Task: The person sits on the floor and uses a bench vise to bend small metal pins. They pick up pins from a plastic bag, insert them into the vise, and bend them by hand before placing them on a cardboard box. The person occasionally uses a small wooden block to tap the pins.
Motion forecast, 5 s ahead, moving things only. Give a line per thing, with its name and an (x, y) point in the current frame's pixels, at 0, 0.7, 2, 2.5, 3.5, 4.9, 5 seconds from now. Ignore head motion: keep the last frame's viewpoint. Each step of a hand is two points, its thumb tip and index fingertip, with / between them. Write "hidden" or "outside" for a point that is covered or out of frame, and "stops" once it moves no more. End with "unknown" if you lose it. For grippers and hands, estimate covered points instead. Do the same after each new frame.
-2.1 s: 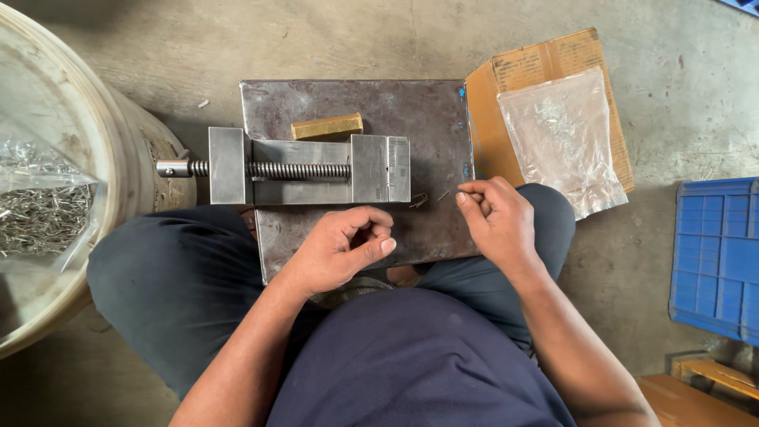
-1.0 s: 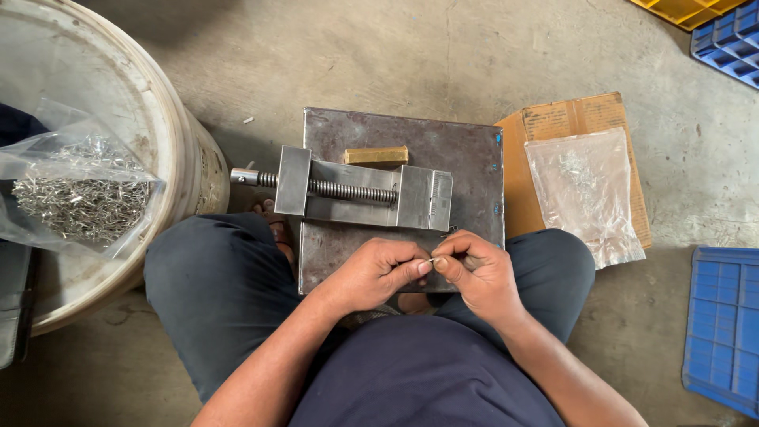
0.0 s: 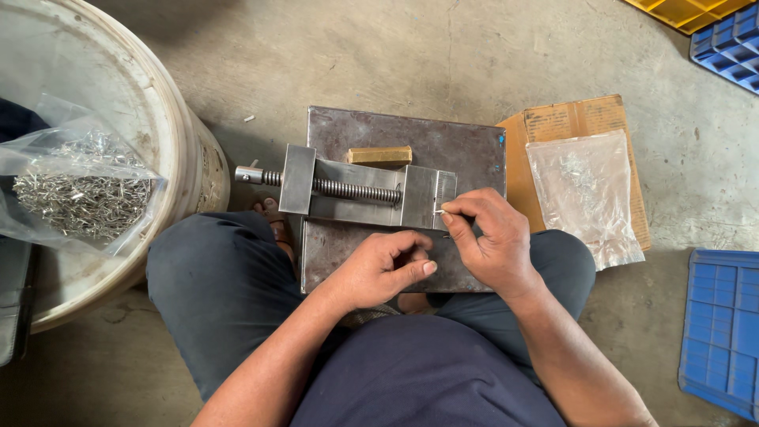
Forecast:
small metal pin: hidden hidden (442, 254) (451, 232) (440, 215) hidden hidden
right hand: (445, 214)/(448, 208) (460, 211)/(461, 200) (455, 252)/(449, 253) (457, 234)/(463, 229) (448, 218)/(451, 211) (439, 246)/(435, 231) (438, 246)/(434, 230)

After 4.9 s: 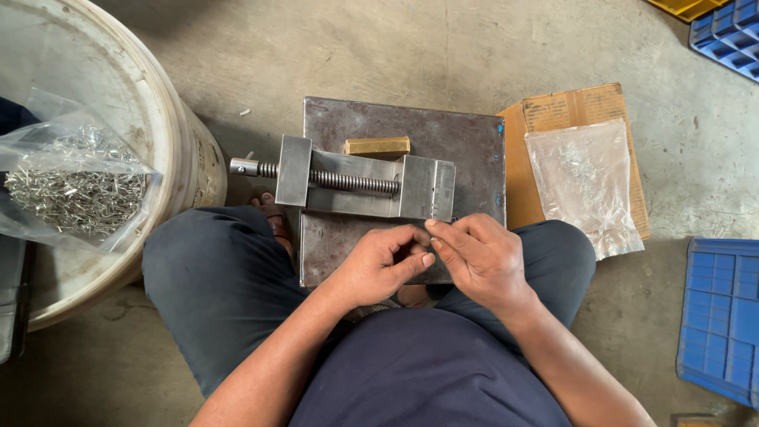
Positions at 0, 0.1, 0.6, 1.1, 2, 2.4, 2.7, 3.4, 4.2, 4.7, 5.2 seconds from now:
small metal pin: hidden hidden hidden hidden hidden (457, 229) (451, 236) (437, 256) (439, 217) (438, 215) hidden
left hand: (431, 260)/(429, 253) (431, 260)/(429, 254) (431, 262)/(427, 255) (433, 259)/(431, 252) (430, 253)/(429, 246) (429, 254)/(429, 245) (433, 257)/(433, 238) (435, 267)/(427, 266) (436, 272)/(428, 262) stops
right hand: (436, 237)/(432, 221) (435, 237)/(431, 221) (435, 235)/(434, 211) (433, 237)/(436, 207) (460, 224)/(461, 213) (465, 233)/(467, 225) (457, 241)/(461, 239) (445, 258)/(446, 253) (450, 216)/(455, 211) (447, 214)/(455, 210) (468, 214)/(469, 205)

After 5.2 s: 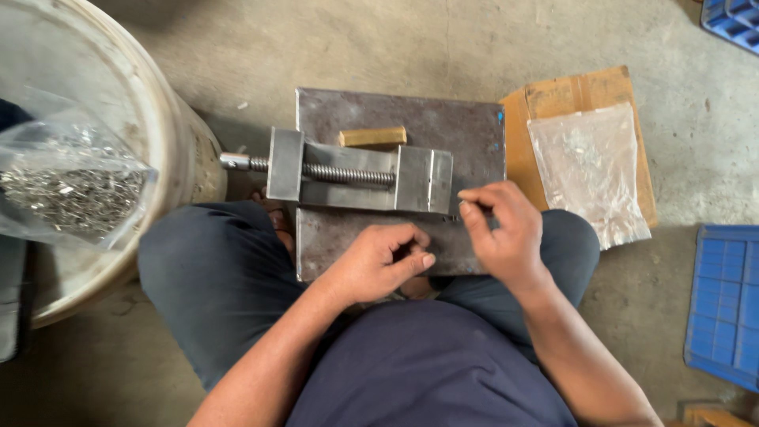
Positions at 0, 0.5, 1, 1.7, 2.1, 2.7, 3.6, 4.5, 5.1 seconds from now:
small metal pin: hidden hidden (443, 228) (446, 234) (434, 243) (436, 207) hidden hidden hidden
right hand: (465, 203)/(466, 194) (452, 226)/(456, 220) (456, 232)/(455, 222) (451, 239)/(449, 231) (446, 243)/(442, 238) (448, 208)/(451, 201) (462, 203)/(464, 192) (455, 222)/(462, 222) (442, 254)/(447, 245)

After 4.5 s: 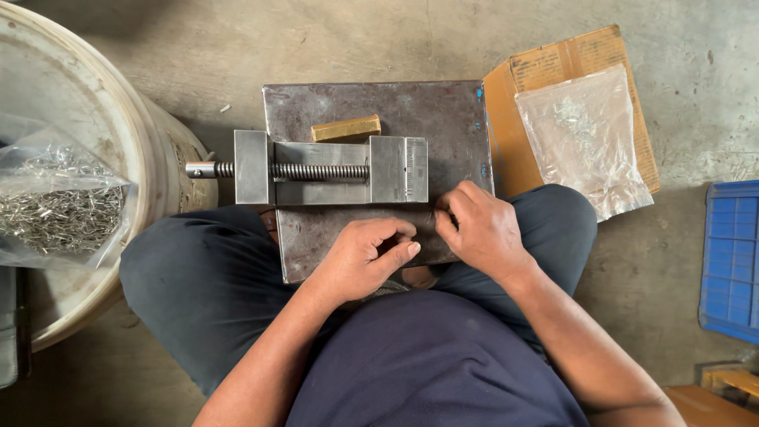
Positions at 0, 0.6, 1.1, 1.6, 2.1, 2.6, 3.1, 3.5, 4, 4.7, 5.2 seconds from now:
small metal pin: hidden (417, 240) (419, 206) (412, 193) (408, 194) hidden hidden hidden hidden hidden hidden
small metal pin: hidden (428, 222) (428, 222) (428, 222) (428, 222) (428, 222) (424, 218) (414, 240) (415, 204) (406, 196) (406, 200)
left hand: (416, 248)/(411, 236) (413, 244)/(414, 249) (410, 242)/(411, 226) (413, 247)/(413, 220) (414, 247)/(413, 219) (409, 242)/(409, 219) (408, 244)/(408, 221) (415, 254)/(420, 240) (412, 252)/(412, 230) stops
right hand: (439, 210)/(446, 210) (425, 244)/(429, 235) (428, 206)/(432, 199) (420, 193)/(423, 186) (417, 194)/(417, 185) (449, 196)/(449, 184) (429, 221)/(436, 212) (424, 238)/(427, 232) (428, 203)/(432, 196) (416, 198)/(417, 190) (427, 201)/(427, 187)

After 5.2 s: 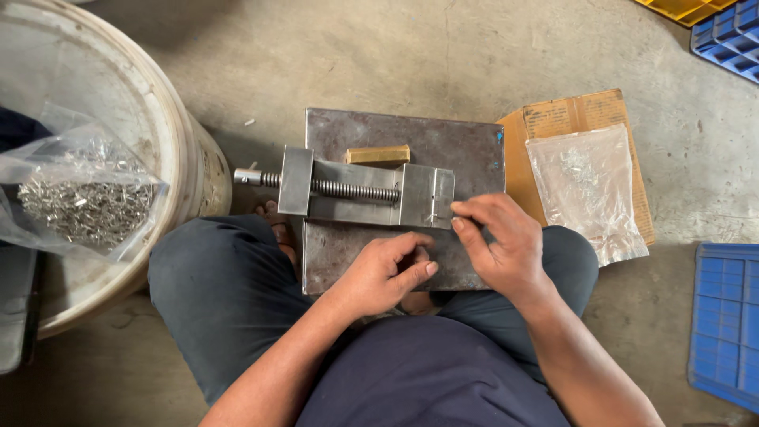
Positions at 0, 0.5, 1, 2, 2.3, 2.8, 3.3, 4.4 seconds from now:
clear plastic bag: (586, 195) (586, 195) (586, 195) (556, 203) (547, 207) (547, 203) (536, 205) (566, 211)
right hand: (455, 219)/(456, 206) (445, 227)/(447, 211) (584, 216)/(588, 208) (543, 212)/(569, 192) (535, 204)/(557, 185) (550, 218)/(558, 210) (534, 233)/(532, 233) (552, 236)/(550, 216)

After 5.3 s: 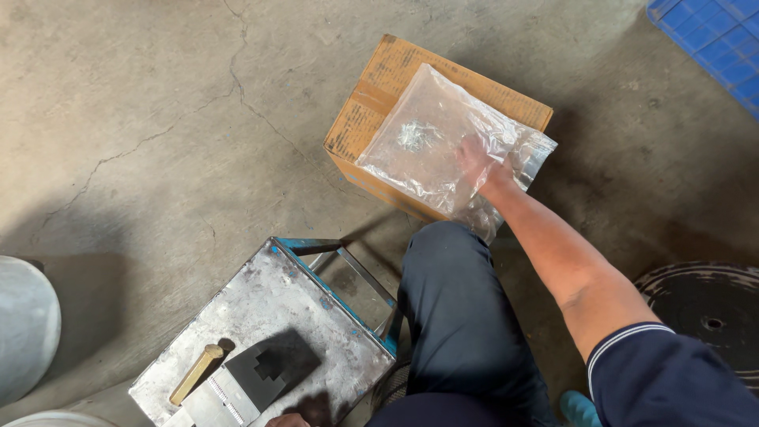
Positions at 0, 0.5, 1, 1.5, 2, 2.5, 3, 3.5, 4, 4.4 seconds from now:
handful of metal pins: hidden (469, 151) (490, 168) (510, 145) (412, 221) (314, 296) (302, 294) (291, 297) stops
clear plastic bag: (451, 147) (451, 146) (431, 133) stops
right hand: (460, 161)/(463, 146) (478, 129)/(467, 134) (488, 147)/(484, 155) (496, 122)/(497, 142) (307, 306)/(328, 303) (281, 299)/(277, 287) (282, 296)/(272, 286) (277, 307)/(267, 301) (311, 335)/(310, 326) (308, 344)/(315, 337)

